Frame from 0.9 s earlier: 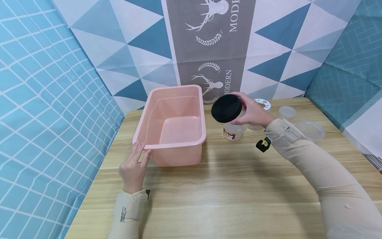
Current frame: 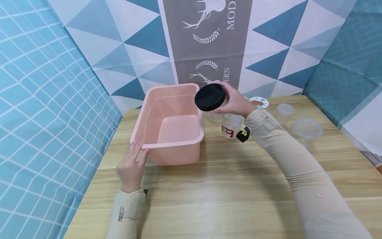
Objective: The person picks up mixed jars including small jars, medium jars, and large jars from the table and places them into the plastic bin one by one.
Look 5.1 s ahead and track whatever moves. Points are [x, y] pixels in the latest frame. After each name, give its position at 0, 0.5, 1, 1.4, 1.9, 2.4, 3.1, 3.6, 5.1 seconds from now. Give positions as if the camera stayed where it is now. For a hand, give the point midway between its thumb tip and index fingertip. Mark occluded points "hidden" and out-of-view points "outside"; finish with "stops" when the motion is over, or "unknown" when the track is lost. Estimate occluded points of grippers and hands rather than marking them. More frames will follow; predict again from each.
clear jar with black lid: [213, 104] [204, 102] [199, 95] [189, 92] [177, 95] [172, 106] [174, 112] [173, 117] [184, 115]
right hand: [210, 96] [202, 93] [196, 87] [182, 85] [163, 90] [154, 106] [153, 116] [156, 121] [186, 107]

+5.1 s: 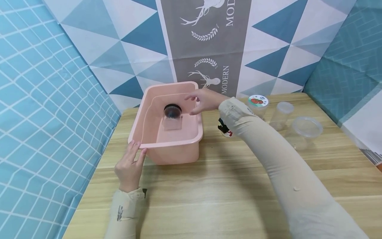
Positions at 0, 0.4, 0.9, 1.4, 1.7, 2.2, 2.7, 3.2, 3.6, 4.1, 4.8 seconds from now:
clear jar with red label: [227, 129] [227, 129] [227, 129] [227, 129] [226, 126] [228, 124] [229, 122] [229, 121] [229, 122] stops
right hand: [184, 106] [193, 104] [213, 115] [225, 118] [228, 118] [231, 117] [231, 117] [231, 117] [230, 119] [230, 120] [228, 121]

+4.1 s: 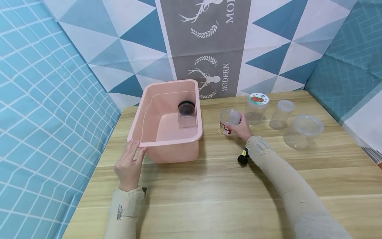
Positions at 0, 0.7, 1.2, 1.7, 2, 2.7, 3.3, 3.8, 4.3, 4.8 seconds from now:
clear jar with red label: [230, 123] [229, 122] [228, 123] [227, 123] [226, 123] [225, 114] [225, 113] [227, 114] [229, 109] [228, 105]
right hand: [230, 118] [228, 120] [228, 120] [227, 120] [226, 119] [225, 112] [225, 110] [227, 110] [230, 106] [230, 100]

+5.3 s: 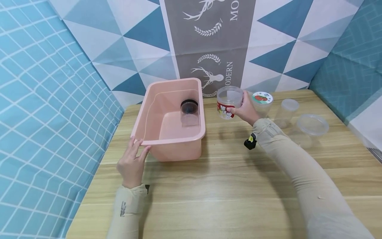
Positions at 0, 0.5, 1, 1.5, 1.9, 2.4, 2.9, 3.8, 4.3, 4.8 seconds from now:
clear jar with red label: [229, 103] [230, 101] [227, 106] [225, 113] [224, 115] [223, 115] [222, 114] [219, 112] [218, 106] [218, 103]
right hand: [230, 98] [230, 96] [226, 102] [223, 110] [222, 113] [220, 112] [218, 111] [213, 108] [214, 103] [213, 99]

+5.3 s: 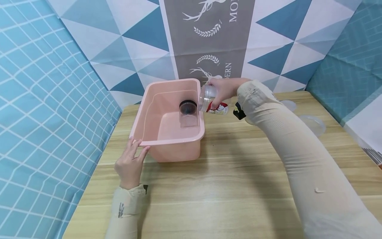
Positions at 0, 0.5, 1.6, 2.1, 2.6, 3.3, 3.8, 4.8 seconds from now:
clear jar with red label: [213, 101] [208, 102] [188, 106] [178, 112] [169, 114] [169, 117] [170, 116] [167, 117]
right hand: [208, 97] [202, 98] [176, 106] [167, 110] [157, 112] [157, 116] [157, 113] [155, 117]

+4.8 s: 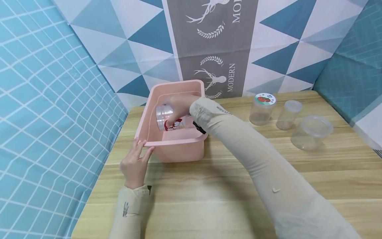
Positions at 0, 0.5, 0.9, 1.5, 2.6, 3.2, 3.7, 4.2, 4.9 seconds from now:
clear jar with red label: [171, 118] [187, 126] stops
right hand: [159, 118] [161, 113] [173, 115] [190, 103] [253, 95] [284, 104] [309, 111] [331, 113] [322, 125]

